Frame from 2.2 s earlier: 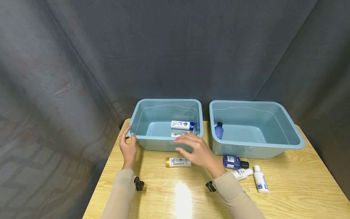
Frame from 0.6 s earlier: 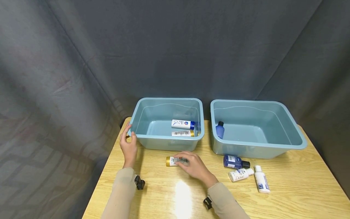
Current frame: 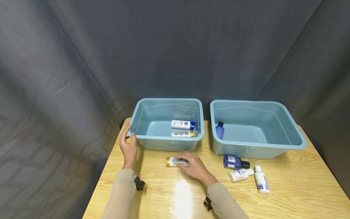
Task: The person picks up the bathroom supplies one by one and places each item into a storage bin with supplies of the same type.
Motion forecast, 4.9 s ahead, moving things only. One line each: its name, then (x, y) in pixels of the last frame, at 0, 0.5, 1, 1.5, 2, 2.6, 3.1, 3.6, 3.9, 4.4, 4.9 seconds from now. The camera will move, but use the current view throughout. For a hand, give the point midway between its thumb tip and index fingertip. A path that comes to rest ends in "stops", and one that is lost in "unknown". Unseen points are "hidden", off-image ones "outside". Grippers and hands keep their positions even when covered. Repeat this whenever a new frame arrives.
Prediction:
white tube with gold cap: (178, 162) (178, 162) (178, 161) (178, 162) (178, 162) (178, 163) (176, 163) (175, 162) (174, 162) (173, 161) (170, 160)
right hand: (177, 164) (177, 163) (175, 163) (175, 164) (176, 164) (175, 164) (173, 165) (173, 164) (172, 164) (169, 164) (167, 162)

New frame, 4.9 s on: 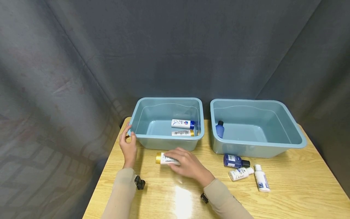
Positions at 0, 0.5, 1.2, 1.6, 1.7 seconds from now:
white tube with gold cap: (171, 159) (169, 155) (169, 146) (169, 142) (169, 141)
right hand: (167, 161) (166, 157) (166, 149) (166, 144) (166, 144)

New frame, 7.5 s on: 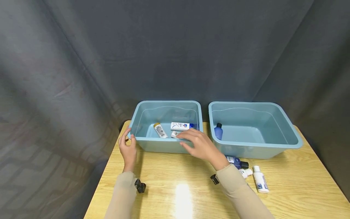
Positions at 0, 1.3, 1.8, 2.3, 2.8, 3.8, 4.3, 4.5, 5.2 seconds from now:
left hand: (132, 133) (124, 137) (130, 139) (146, 141) (158, 142) (190, 143) (200, 146) (203, 145) (214, 140)
right hand: (179, 142) (192, 152) (198, 153) (207, 153) (218, 155) (244, 155) (254, 159) (258, 160) (261, 169)

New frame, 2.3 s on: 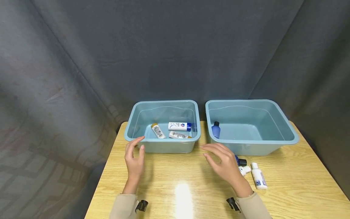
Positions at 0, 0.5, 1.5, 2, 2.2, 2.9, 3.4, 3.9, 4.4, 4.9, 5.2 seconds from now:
left hand: (143, 143) (156, 142) (188, 143) (198, 146) (201, 144) (212, 139) (217, 134) (220, 133) stops
right hand: (205, 152) (216, 154) (241, 153) (252, 156) (256, 158) (259, 166) (257, 170) (257, 172) (257, 172) (251, 175) (251, 176)

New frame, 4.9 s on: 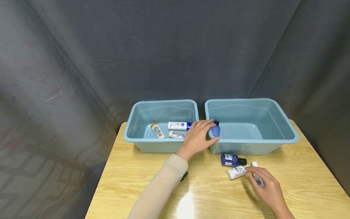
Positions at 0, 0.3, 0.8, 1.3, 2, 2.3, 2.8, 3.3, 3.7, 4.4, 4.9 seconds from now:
white bottle with blue label: (258, 175) (258, 175) (258, 175) (258, 175) (258, 175) (258, 174) (259, 174) (261, 174) (262, 173) (274, 169) (279, 163)
right hand: (251, 175) (251, 175) (259, 172) (260, 172) (261, 173) (259, 173) (262, 174) (264, 174) (266, 173) (276, 169) (280, 162)

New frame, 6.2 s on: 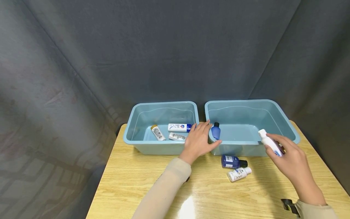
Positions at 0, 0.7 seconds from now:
white bottle with blue label: (271, 144) (260, 134)
right hand: (273, 143) (261, 133)

